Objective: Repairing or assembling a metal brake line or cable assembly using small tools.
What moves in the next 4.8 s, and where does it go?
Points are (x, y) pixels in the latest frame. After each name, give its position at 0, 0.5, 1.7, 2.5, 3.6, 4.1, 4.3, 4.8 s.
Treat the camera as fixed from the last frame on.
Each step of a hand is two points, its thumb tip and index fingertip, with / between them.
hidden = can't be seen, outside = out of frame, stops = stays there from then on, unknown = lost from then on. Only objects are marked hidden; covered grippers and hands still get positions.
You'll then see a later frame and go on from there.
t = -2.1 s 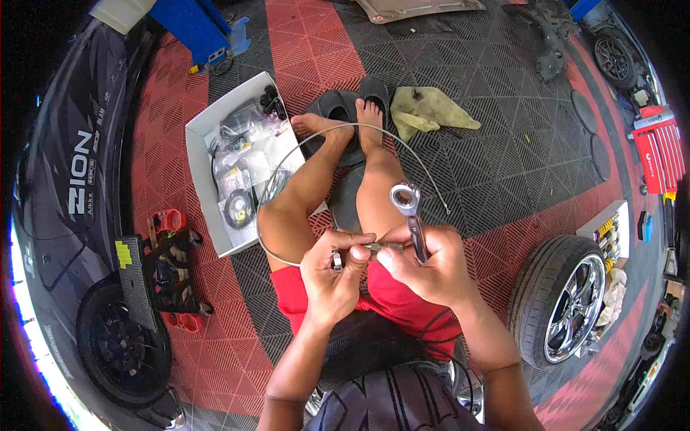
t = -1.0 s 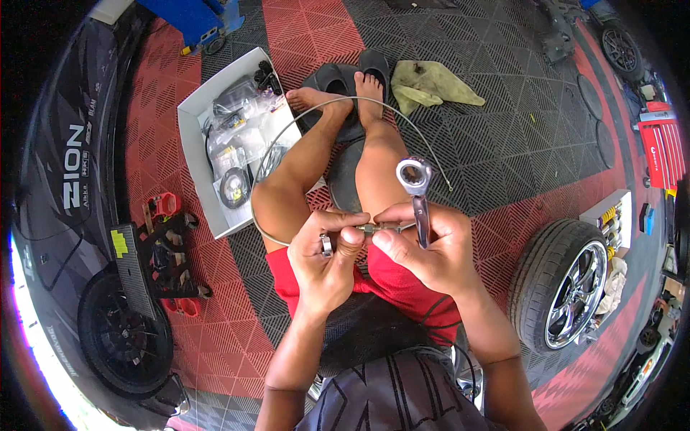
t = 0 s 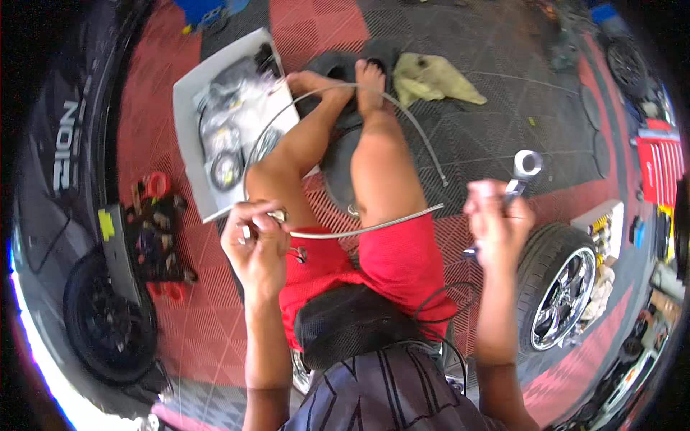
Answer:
small metal hose fitting: (276, 218) (261, 250) (274, 185) (238, 185) (245, 182) (246, 187) (250, 187) (301, 178)
large silver ratcheting wrench: (505, 201) (477, 216) hidden hidden hidden hidden hidden hidden
small silver combination wrench: (264, 239) (252, 267) (260, 202) (250, 187) (246, 180) (251, 189) (252, 190) (270, 183)
left hand: (262, 214)/(272, 209) (241, 249)/(254, 240) (257, 182)/(272, 175) (232, 178)/(233, 179) (235, 173)/(238, 179) (234, 179)/(240, 181) (237, 179)/(244, 183) (298, 175)/(297, 171)
right hand: (477, 190)/(466, 188) (467, 199)/(453, 208) (372, 82)/(380, 84) (356, 71)/(366, 74) (347, 73)/(358, 79) (356, 72)/(364, 76) (351, 76)/(366, 71) (456, 132)/(457, 124)

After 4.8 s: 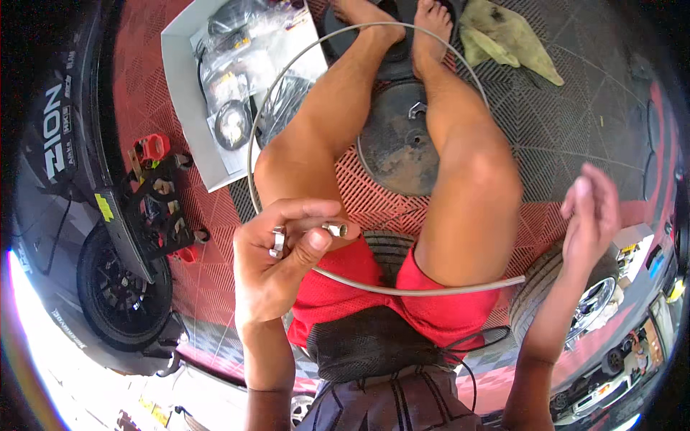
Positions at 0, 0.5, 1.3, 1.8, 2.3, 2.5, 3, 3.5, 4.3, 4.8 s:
small metal hose fitting: (335, 230) hidden hidden (432, 319) (423, 327) (426, 335) (416, 337) (407, 339) hidden hidden
small silver combination wrench: (279, 242) (366, 338) (374, 353) (360, 347) (308, 384) (323, 369) (330, 355) (354, 341) (354, 326) (368, 324)
left hand: (329, 234)/(329, 206) (424, 329)/(423, 306) (427, 335)/(440, 319) (411, 339)/(429, 330) (390, 390)/(365, 338) (390, 356)/(391, 325) (396, 340)/(387, 299) (408, 350)/(416, 319) (385, 357)/(393, 331) (393, 355)/(404, 331)
right hand: (583, 183)/(584, 164) (428, 333)/(436, 327) (436, 318)/(430, 290) (426, 330)/(419, 303) (418, 336)/(422, 316) (420, 343)/(428, 328) (401, 349)/(408, 356) (404, 351)/(420, 344) (364, 413)/(376, 407) (362, 415)/(385, 411)

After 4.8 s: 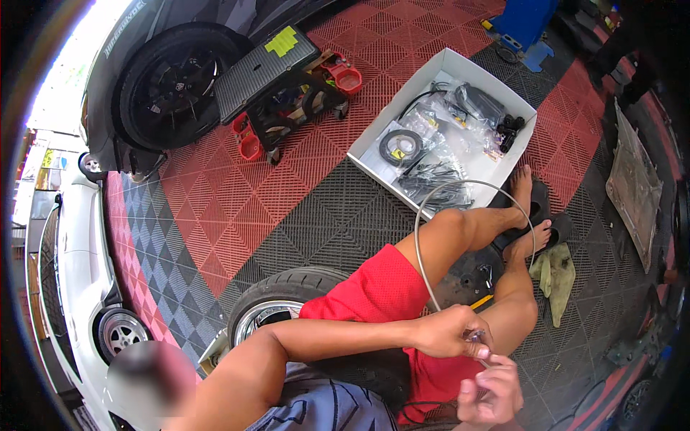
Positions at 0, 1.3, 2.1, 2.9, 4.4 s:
small metal hose fitting: hidden (476, 345) (511, 355) (499, 336) (501, 327)
small silver combination wrench: (473, 336) (511, 332) (502, 322) (479, 321) (495, 333)
left hand: (485, 357)/(486, 351) (485, 272)/(533, 305) (502, 358)/(521, 332) (494, 341)/(501, 330) (504, 333)/(502, 317)
right hand: (463, 383)/(481, 382) (470, 351)/(491, 344) (521, 359)/(514, 350) (505, 351)/(497, 346) (489, 407)/(492, 397)

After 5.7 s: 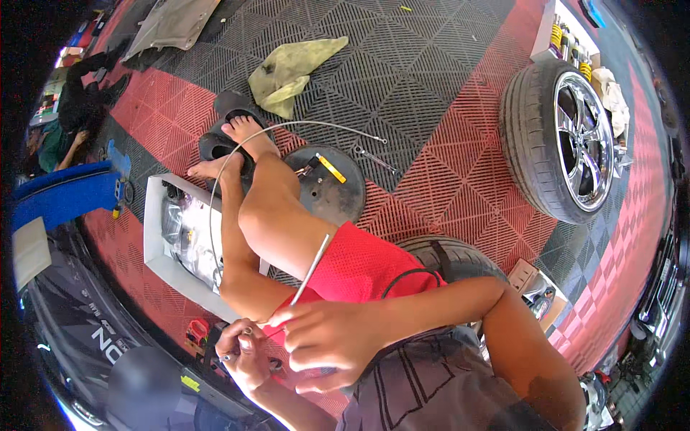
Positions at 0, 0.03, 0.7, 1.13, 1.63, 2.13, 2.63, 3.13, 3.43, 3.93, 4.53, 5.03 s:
small metal hose fitting: (247, 331) (244, 331) (205, 318) (210, 294) (229, 307) (236, 333) (240, 353) (239, 354) (241, 350) (239, 349) (238, 352) (241, 345)
small silver combination wrench: (250, 344) (248, 344) (200, 335) (199, 315) (216, 338) (230, 363) (233, 379) (233, 382) (235, 380) (232, 380) (231, 382) (237, 380)
yellow utility knife: (331, 168) (331, 168) hidden hidden (314, 155) (247, 291) (242, 366) (240, 365) (244, 363) (245, 363) (248, 359) (255, 349)
left hand: (242, 342)/(246, 323) (238, 341)/(241, 323) (203, 323)/(202, 314) (212, 299)/(208, 292) (229, 311)/(226, 298) (236, 338)/(231, 323) (242, 359)/(236, 342) (242, 360)/(235, 345) (246, 357)/(237, 343) (243, 356)/(235, 343) (243, 355)/(236, 345) (246, 344)/(234, 338)
right hand: (305, 387)/(309, 367) (305, 372)/(311, 353) (280, 169)/(278, 159) (287, 143)/(292, 137) (334, 155)/(328, 151) (288, 280)/(280, 264) (288, 355)/(254, 346) (282, 360)/(252, 348) (286, 362)/(256, 346) (284, 365)/(255, 347) (284, 366)/(259, 346) (291, 355)/(254, 335)

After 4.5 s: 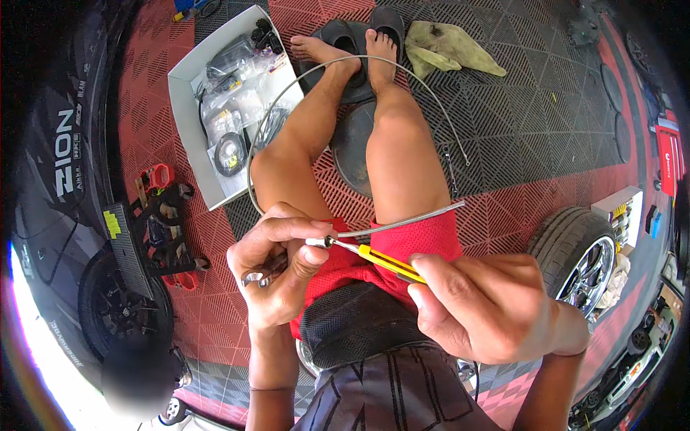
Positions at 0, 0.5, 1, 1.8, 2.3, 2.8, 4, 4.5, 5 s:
small metal hose fitting: (320, 241) (331, 234) (331, 237) (329, 238) (347, 228) (357, 231) (289, 214) hidden hidden
small silver combination wrench: (262, 277) (276, 280) (282, 281) (280, 281) (306, 272) (320, 269) (268, 240) (200, 271) (206, 273)
yellow utility knife: (392, 265) (390, 254) (383, 256) (380, 254) (382, 253) (387, 257) (343, 336) hidden hidden
left hand: (330, 250)/(321, 230) (339, 238)/(327, 219) (346, 243)/(330, 226) (343, 243)/(330, 226) (356, 231)/(348, 217) (367, 234)/(360, 220) (285, 222)/(297, 198) (189, 253)/(204, 230) (196, 254)/(208, 228)
right hand: (419, 299)/(427, 257) (406, 288)/(398, 237) (399, 291)/(395, 246) (397, 291)/(390, 249) (393, 281)/(392, 237) (402, 275)/(399, 235) (405, 239)/(391, 198) (403, 232)/(381, 174) (423, 234)/(400, 202)

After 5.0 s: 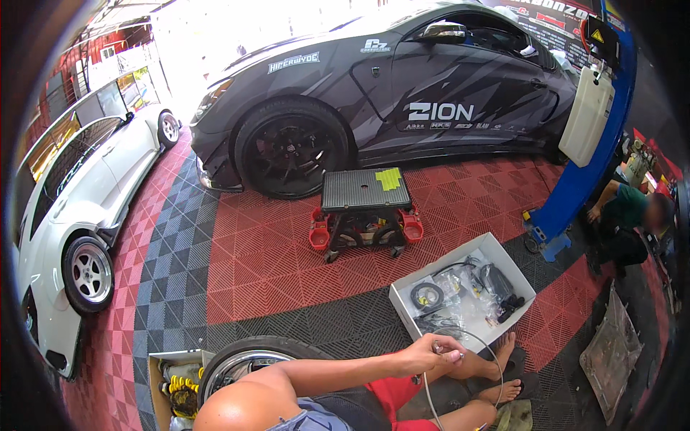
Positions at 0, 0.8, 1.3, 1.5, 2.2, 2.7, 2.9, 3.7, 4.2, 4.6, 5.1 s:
braided steel brake line: (444, 330) (444, 330) (444, 330) (444, 330) (444, 330) (444, 330) (444, 331) (571, 343) hidden hidden outside
small silver combination wrench: (437, 349) (445, 373) (457, 378) (460, 361) (433, 345) (416, 348) (416, 350) (387, 342) hidden hidden hidden
left hand: (461, 354)/(464, 356) (456, 360)/(458, 358) (475, 362)/(476, 358) (479, 350)/(465, 345) (457, 354)/(459, 356) (436, 358)/(442, 359) (435, 360)/(440, 360) (409, 353)/(417, 353) (404, 351)/(409, 352) (406, 352)/(411, 352) (399, 341)/(402, 343)
right hand: outside outside (431, 428)/outside (439, 405)/(444, 407) (500, 363)/(492, 365) outside (424, 427)/(440, 424) outside unknown

